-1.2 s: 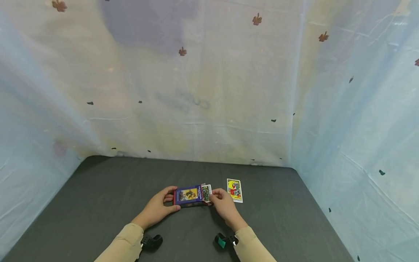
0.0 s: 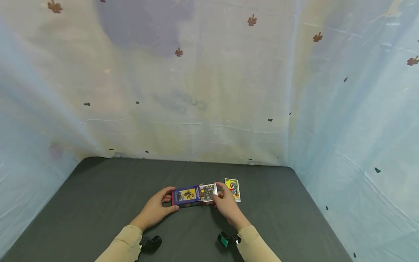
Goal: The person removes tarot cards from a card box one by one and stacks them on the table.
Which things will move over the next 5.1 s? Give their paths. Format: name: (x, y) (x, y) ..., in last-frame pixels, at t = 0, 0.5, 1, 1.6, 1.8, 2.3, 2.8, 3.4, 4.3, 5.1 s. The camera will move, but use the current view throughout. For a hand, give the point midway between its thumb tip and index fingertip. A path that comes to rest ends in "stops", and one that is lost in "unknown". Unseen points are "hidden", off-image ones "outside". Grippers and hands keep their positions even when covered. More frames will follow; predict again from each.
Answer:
yellow tarot card with dark green and red figure: (207, 193) (208, 193) (210, 193) (212, 197) (211, 198) (216, 194) (229, 189) (242, 188) (238, 188) (236, 189)
right hand: (211, 190) (209, 189) (212, 190) (214, 194) (213, 197) (220, 194) (232, 189) (245, 192) (241, 190) (239, 194)

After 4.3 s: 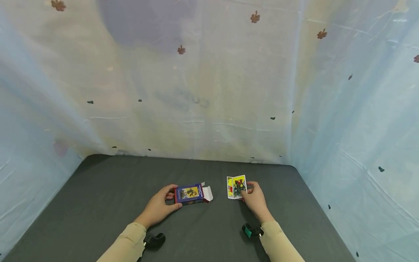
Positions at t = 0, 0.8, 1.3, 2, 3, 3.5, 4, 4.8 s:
right hand: (243, 188) (241, 192) (242, 193) (241, 193) (240, 194) (240, 193) (238, 194) (236, 197)

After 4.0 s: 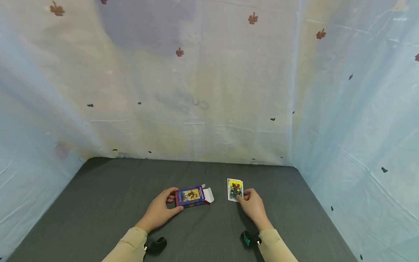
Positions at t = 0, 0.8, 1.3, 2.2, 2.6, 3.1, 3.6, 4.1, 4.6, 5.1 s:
right hand: (239, 196) (237, 199) (235, 197) (220, 195) (211, 196) (209, 195) (205, 196) (203, 199) stops

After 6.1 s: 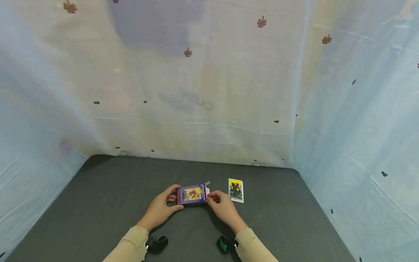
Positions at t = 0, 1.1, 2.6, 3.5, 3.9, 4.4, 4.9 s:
white illustrated card with QR code: hidden (208, 189) (213, 191) (218, 194) (218, 196) stops
right hand: (204, 199) (206, 196) (220, 191) (221, 193) stops

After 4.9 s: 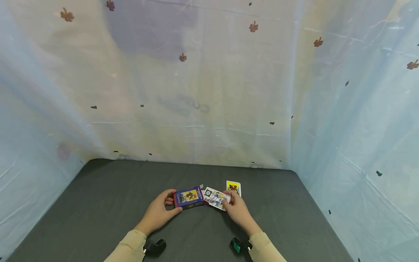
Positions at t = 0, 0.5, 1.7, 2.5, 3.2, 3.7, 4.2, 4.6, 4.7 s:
white illustrated card with QR code: (217, 199) (217, 199) (221, 192) (226, 188) (238, 187) (234, 189) stops
right hand: (220, 198) (220, 198) (227, 190) (230, 188) (239, 190) (236, 192) (235, 194) stops

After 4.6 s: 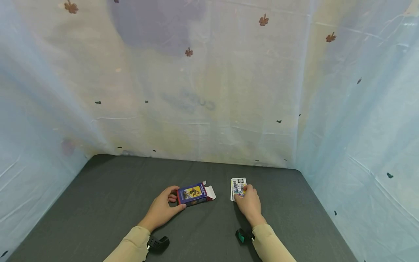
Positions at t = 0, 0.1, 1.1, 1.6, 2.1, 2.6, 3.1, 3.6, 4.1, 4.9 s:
right hand: (237, 193) (237, 193) (235, 196) (234, 196) (235, 196) (235, 193) (222, 190) (214, 195) (205, 202) (206, 197)

